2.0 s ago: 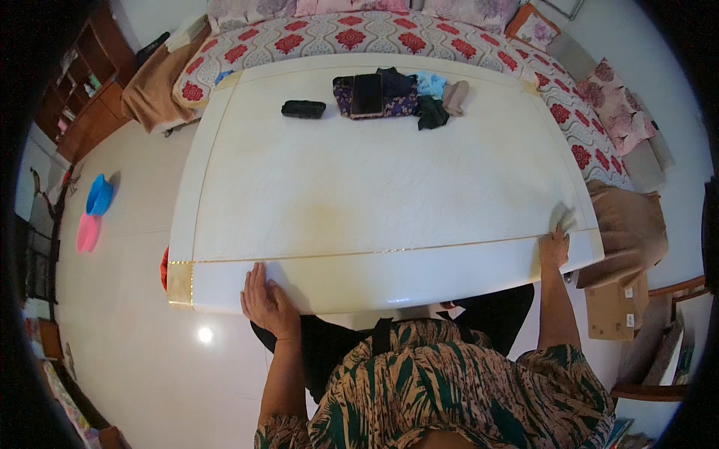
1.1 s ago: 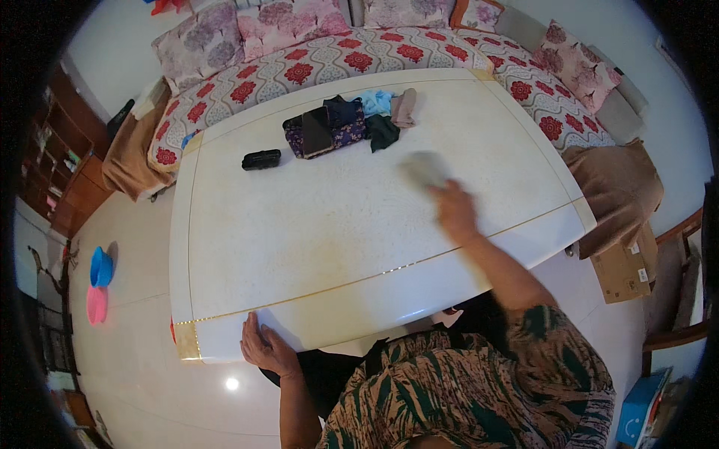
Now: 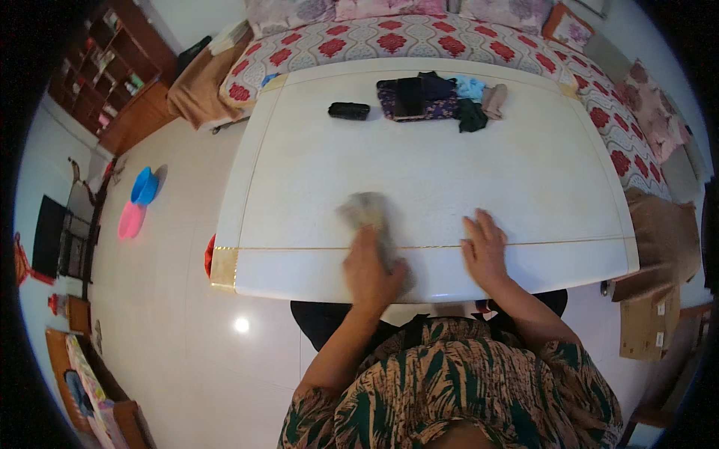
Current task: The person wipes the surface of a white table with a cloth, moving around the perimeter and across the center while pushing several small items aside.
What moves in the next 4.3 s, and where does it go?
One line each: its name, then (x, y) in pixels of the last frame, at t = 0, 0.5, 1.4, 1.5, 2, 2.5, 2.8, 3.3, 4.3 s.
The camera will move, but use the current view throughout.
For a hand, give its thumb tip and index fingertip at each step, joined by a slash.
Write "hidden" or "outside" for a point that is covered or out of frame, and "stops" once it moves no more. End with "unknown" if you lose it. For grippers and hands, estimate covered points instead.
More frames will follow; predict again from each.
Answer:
grey wiping cloth: (366, 216) (268, 213) (432, 151) (390, 140) (235, 177) (335, 113) (325, 113) (270, 164) (321, 136)
small black case: (349, 111) (349, 111) (349, 111) (349, 111) (349, 111) (367, 106) stops
left hand: (398, 262)/(373, 230) (268, 252)/(262, 229) (412, 184)/(424, 163) (377, 175)/(387, 153) (251, 195)/(242, 180) (355, 132)/(349, 119) (328, 138)/(325, 123) (274, 194)/(270, 181) (335, 163)/(328, 144)
right hand: (463, 243)/(466, 220) (478, 250)/(480, 224) (469, 218)/(481, 197) (469, 219)/(482, 196) (451, 233)/(480, 201) (452, 237)/(481, 203) (451, 235)/(480, 202) (444, 234)/(474, 200) (456, 234)/(483, 200)

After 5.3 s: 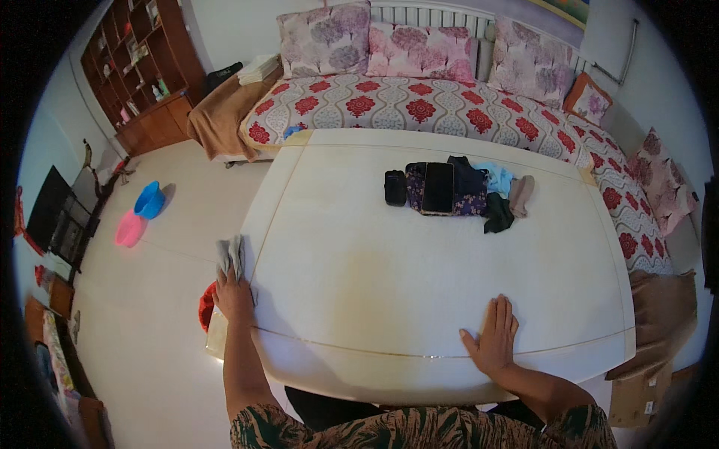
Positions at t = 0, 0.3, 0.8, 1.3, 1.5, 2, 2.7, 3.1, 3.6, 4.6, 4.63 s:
grey wiping cloth: (233, 258) (212, 299) (255, 314) (467, 308) (342, 280) (224, 269) (336, 207) (418, 279) (263, 268) (348, 271) (367, 267)
left hand: (240, 279)/(230, 265) (223, 318)/(212, 307) (279, 339)/(264, 322) (442, 344)/(450, 321) (334, 320)/(334, 305) (238, 291)/(227, 277) (341, 238)/(336, 219) (405, 322)/(407, 298) (270, 300)/(266, 284) (360, 310)/(351, 289) (375, 306)/(367, 284)
right hand: (464, 334)/(496, 302) (461, 327)/(492, 298) (462, 326)/(486, 298) (495, 353)/(519, 328) (519, 351)/(541, 328) (520, 354)/(542, 332) (521, 359)/(543, 336) (519, 352)/(541, 331) stops

